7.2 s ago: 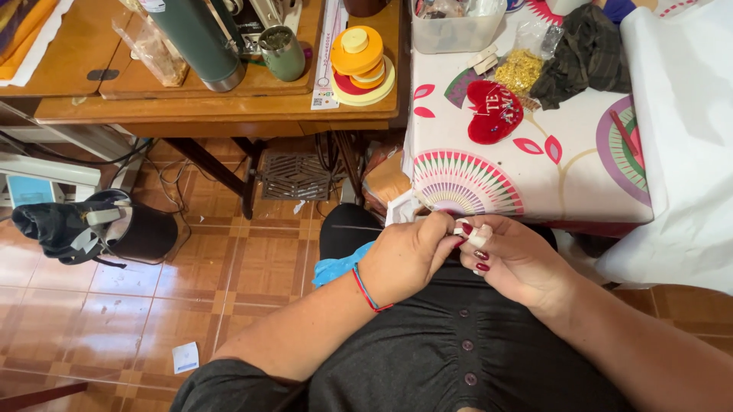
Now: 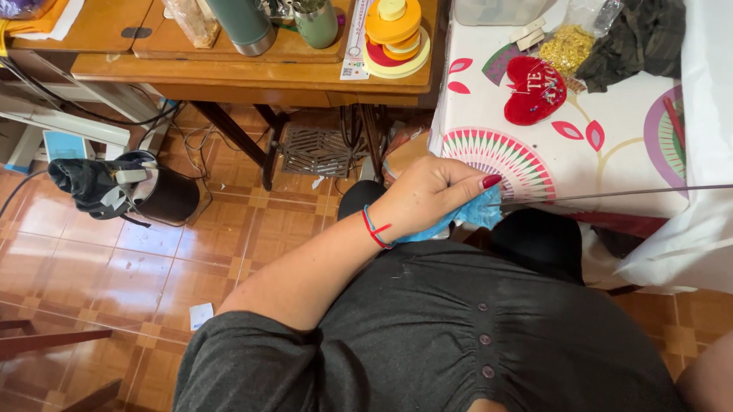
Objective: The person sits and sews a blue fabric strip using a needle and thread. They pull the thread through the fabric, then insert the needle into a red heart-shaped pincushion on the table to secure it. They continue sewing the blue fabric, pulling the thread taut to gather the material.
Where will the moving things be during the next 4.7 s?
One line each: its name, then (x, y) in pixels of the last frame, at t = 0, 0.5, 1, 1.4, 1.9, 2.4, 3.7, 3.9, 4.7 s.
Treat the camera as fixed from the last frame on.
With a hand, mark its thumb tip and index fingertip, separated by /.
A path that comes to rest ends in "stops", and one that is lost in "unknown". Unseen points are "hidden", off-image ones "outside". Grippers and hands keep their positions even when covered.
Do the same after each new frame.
blue fabric strip: (472, 213) (475, 213) (483, 215) (491, 210) (525, 191) (485, 216) (385, 204) (465, 195) (413, 203)
white elastic cord: hidden hidden (633, 240) (533, 191) (633, 228) hidden (549, 265) (568, 266) hidden
left hand: (490, 182)/(494, 189) (489, 182)/(492, 192) (505, 172)/(491, 204) (542, 155)/(571, 151) (401, 236)/(395, 242) (457, 233)/(454, 236) (462, 222)/(497, 209) (373, 180)/(368, 184) (486, 230)/(505, 221)

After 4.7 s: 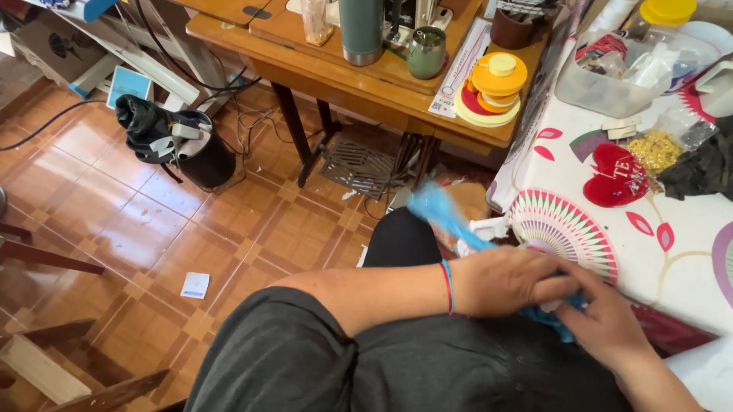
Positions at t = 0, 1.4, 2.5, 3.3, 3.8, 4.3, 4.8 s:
blue fabric strip: (475, 240) (550, 250) (549, 251) (563, 226) (563, 239) (498, 235) (514, 243)
long thin metal needle: hidden (435, 168) (428, 174) (421, 167) (422, 157) (403, 141) (417, 133)
white elastic cord: hidden (607, 342) (606, 332) (642, 344) (669, 353) hidden hidden
left hand: (547, 287)/(571, 284) (403, 133)/(432, 161) (396, 140)/(418, 163) (388, 143)/(412, 158) (392, 125)/(416, 153) (366, 99)/(393, 134) (381, 84)/(406, 120)
right hand: (551, 301)/(549, 262) (627, 283)/(602, 262) (634, 289)/(630, 294) (615, 295)/(606, 292) (648, 316)/(679, 226) (572, 292)/(558, 265) (562, 310)/(572, 235)

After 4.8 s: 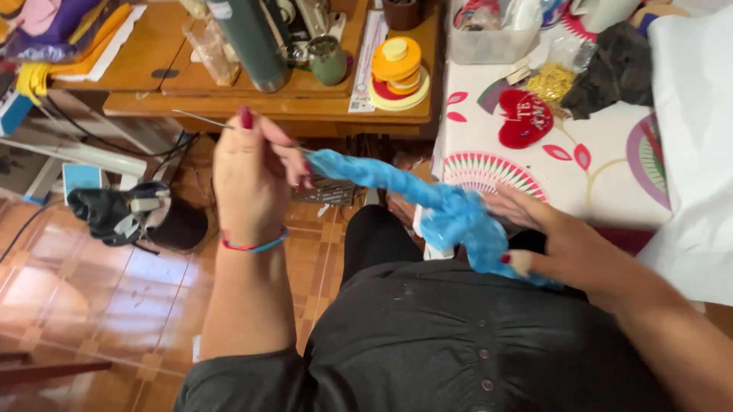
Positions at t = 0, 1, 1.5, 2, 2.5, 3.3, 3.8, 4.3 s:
blue fabric strip: (447, 212) (475, 202) (486, 233) (496, 244) (520, 262) (509, 258) (523, 267) (514, 267)
long thin metal needle: (300, 149) (404, 136) (340, 134) (365, 141) (383, 150) (361, 190) (418, 253) (470, 246)
white elastic cord: hidden hidden hidden (468, 215) (494, 226) (475, 231) (495, 256) (481, 243)
left hand: (246, 119)/(285, 141) (373, 93)/(403, 124) (264, 80)/(302, 107) (295, 85)/(326, 115) (308, 95)/(330, 117) (283, 155)/(306, 167) (371, 228)/(366, 246) (463, 251)/(479, 240)
right hand: (504, 259)/(496, 187) (495, 244)/(490, 209) (550, 291)/(529, 274) (511, 276)/(503, 269) (530, 266)/(501, 249) (518, 250)/(513, 258) (512, 237)/(494, 239) (510, 246)/(501, 255)

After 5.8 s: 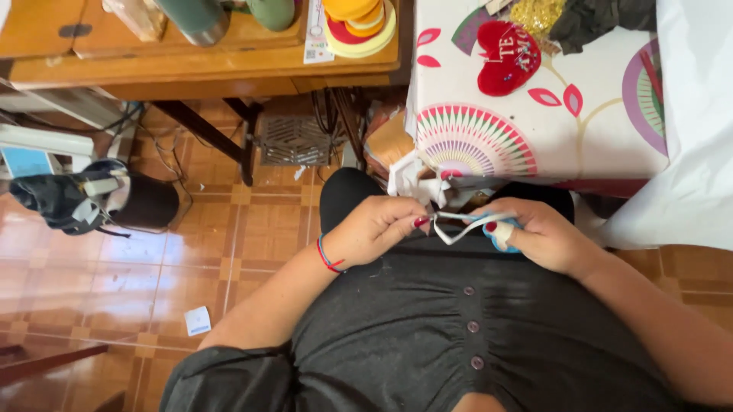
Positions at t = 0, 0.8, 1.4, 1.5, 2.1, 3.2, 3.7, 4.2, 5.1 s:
blue fabric strip: (499, 231) (505, 221) (499, 220) (497, 216) (499, 207) (510, 237) (523, 242) (525, 222) (490, 214)
long thin metal needle: (431, 217) (124, 200) (201, 4) outside outside hidden hidden hidden hidden
white elastic cord: (456, 229) (528, 217) (521, 219) (518, 216) (520, 209) (532, 208) (475, 199) hidden hidden
left hand: (421, 216)/(432, 224) (172, 226)/(190, 215) (178, 26)/(189, 14) (201, 31)/(209, 16) (299, 50)/(305, 27) (516, 232)/(526, 196) (431, 151)/(451, 165) (494, 194)/(499, 190) (429, 171)/(428, 169)
right hand: (490, 226)/(474, 208) (491, 210)/(491, 221) (476, 227)/(489, 232) (474, 225)/(484, 231) (474, 214)/(506, 215) (490, 187)/(489, 206) (506, 202)/(505, 222) (528, 191)/(502, 184) (576, 251)/(573, 248)

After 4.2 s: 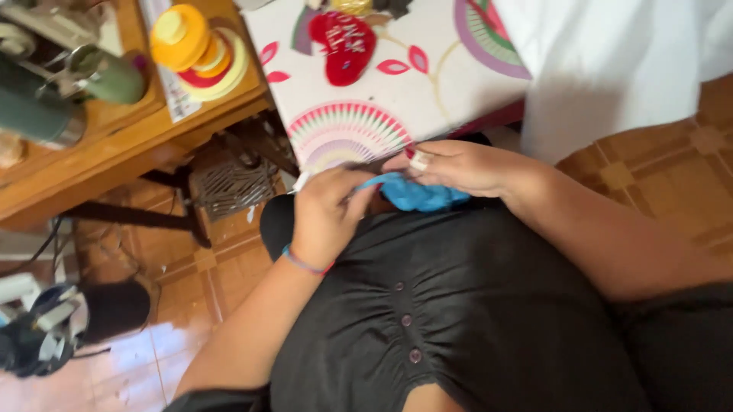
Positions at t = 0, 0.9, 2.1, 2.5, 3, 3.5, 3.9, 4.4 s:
blue fabric strip: (418, 195) (401, 193) (392, 209) (398, 241) (361, 229) (350, 255) (358, 222) (346, 212)
white elastic cord: hidden hidden (543, 188) (383, 162) (451, 101) (382, 254) (457, 244) (422, 220)
left hand: (374, 182)/(377, 177) (305, 188)/(304, 186) (238, 216)/(227, 220) (388, 233)/(372, 156) (360, 212)/(365, 197) (350, 239)/(358, 229) (339, 226)/(341, 224) (269, 210)/(292, 189)
right hand: (411, 163)/(390, 165) (503, 188)/(502, 186) (549, 142)/(531, 127) (436, 178)/(462, 193) (588, 27)/(565, 5) (415, 246)/(388, 209) (394, 227)/(385, 203) (414, 185)/(420, 189)

